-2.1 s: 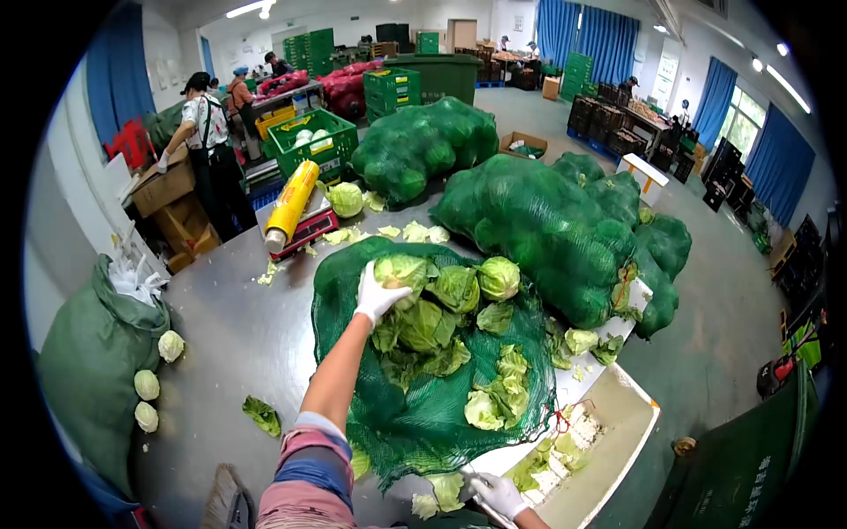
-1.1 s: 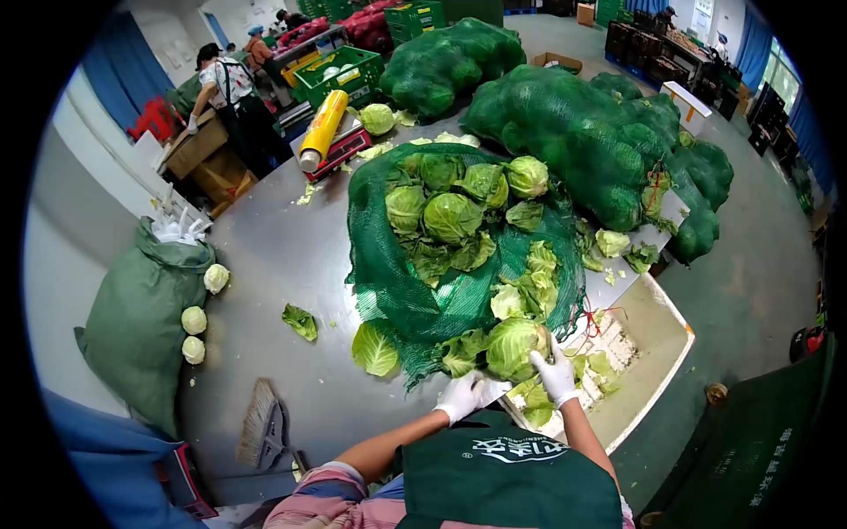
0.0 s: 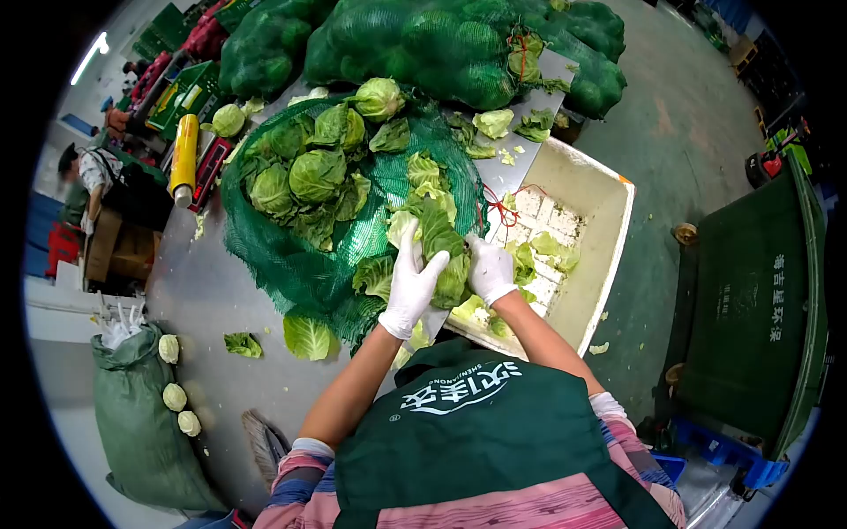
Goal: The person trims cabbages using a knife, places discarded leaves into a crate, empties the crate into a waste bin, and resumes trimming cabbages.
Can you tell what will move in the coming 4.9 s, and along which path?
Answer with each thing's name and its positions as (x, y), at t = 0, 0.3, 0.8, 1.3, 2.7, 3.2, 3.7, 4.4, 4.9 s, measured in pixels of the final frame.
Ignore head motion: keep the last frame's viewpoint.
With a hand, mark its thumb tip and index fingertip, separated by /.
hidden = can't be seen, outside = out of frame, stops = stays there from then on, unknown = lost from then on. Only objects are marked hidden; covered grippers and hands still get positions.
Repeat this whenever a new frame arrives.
green cabbage head: (437, 262) (443, 281) (458, 270) (465, 268) (422, 297) (427, 293) (409, 306) (429, 306) (434, 305)
small knife: hidden hidden (530, 261) (481, 274) (459, 282) (452, 283) (420, 273) (438, 278) (439, 288)
left hand: (448, 258)/(417, 220) (458, 304)/(419, 234) (468, 297)/(432, 235) (476, 293)/(442, 234) (428, 317)/(394, 278) (428, 294)/(400, 278) (399, 307)/(380, 302) (439, 327)/(402, 282) (444, 327)/(409, 280)
right hand: (475, 254)/(466, 236) (492, 264)/(500, 265) (520, 295)/(530, 279) (489, 293)/(496, 290) (463, 295)/(477, 277) (445, 291)/(456, 270) (433, 291)/(443, 286) (447, 287)/(458, 281) (450, 300)/(455, 273)

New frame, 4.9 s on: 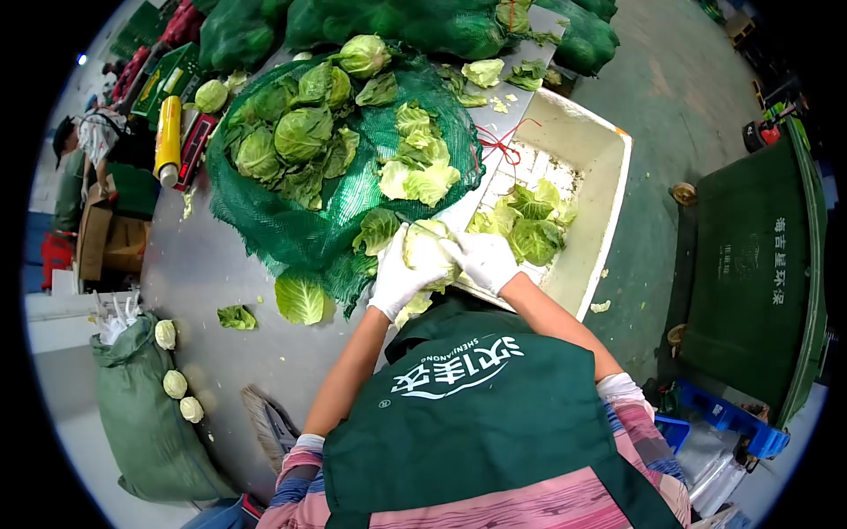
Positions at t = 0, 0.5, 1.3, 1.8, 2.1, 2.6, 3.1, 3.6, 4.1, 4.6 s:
green cabbage head: (430, 253) (423, 262) (425, 258) (430, 242) (430, 240) (413, 261) (431, 254) (420, 263) (417, 258) (408, 250)
small knife: (435, 234) (424, 217) (466, 223) (435, 225) (433, 223) (413, 218) (433, 238) (472, 213) (443, 222) (440, 220)
left hand: (442, 275)/(403, 229) (431, 292)/(400, 238) (420, 281)/(392, 224) (451, 265)/(401, 216) (452, 263)/(401, 219) (423, 275)/(387, 251) (449, 274)/(408, 233) (425, 287)/(394, 244) (423, 276)/(390, 244) (405, 261)/(387, 245)
right hand: (448, 245)/(451, 218) (442, 231)/(448, 225) (461, 233)/(470, 209) (447, 239)/(459, 216) (449, 238)/(456, 213) (429, 239)/(439, 230) (442, 248)/(452, 222) (479, 224)/(485, 221) (441, 247)/(449, 245) (435, 250)/(446, 253)

